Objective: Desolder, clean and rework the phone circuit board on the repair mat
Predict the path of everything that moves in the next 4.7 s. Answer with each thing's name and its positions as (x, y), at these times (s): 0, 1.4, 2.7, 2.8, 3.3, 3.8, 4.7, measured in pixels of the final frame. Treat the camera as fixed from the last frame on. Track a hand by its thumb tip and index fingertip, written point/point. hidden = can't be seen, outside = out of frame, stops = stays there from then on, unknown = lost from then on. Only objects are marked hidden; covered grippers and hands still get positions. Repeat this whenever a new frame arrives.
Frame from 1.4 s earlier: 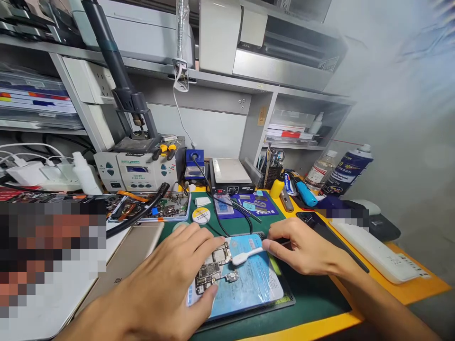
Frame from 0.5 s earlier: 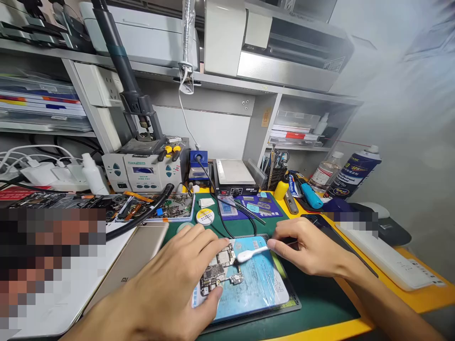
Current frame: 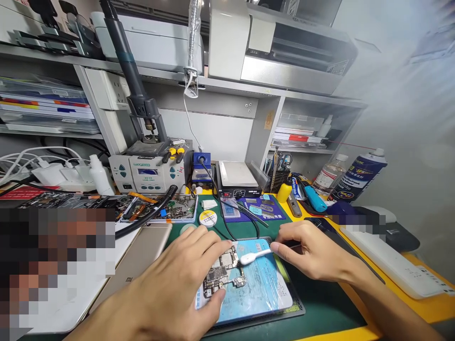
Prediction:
white toothbrush with dark handle: (264, 253) (264, 255) (261, 254) (261, 250) (260, 251) (262, 257) (262, 243)
left hand: (217, 287)/(236, 253) (213, 291)/(233, 249) (211, 291)/(234, 253) (210, 290)/(234, 252) (208, 280)/(231, 251) (204, 275)/(222, 245) (215, 278)/(230, 246)
right hand: (266, 248)/(293, 257) (263, 246)/(292, 258) (266, 245)/(283, 258) (265, 245)/(282, 258) (267, 247)/(292, 257) (269, 248)/(298, 261) (266, 242)/(291, 254)

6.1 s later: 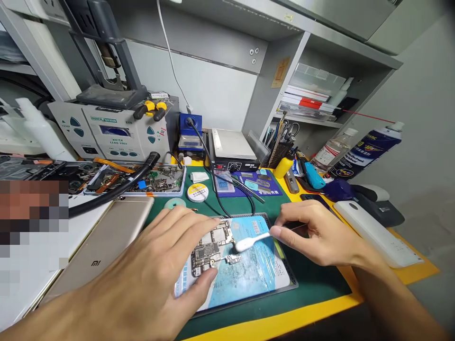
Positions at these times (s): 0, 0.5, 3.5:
right hand: (267, 227)/(290, 240) (267, 226)/(283, 237) (264, 228)/(279, 237)

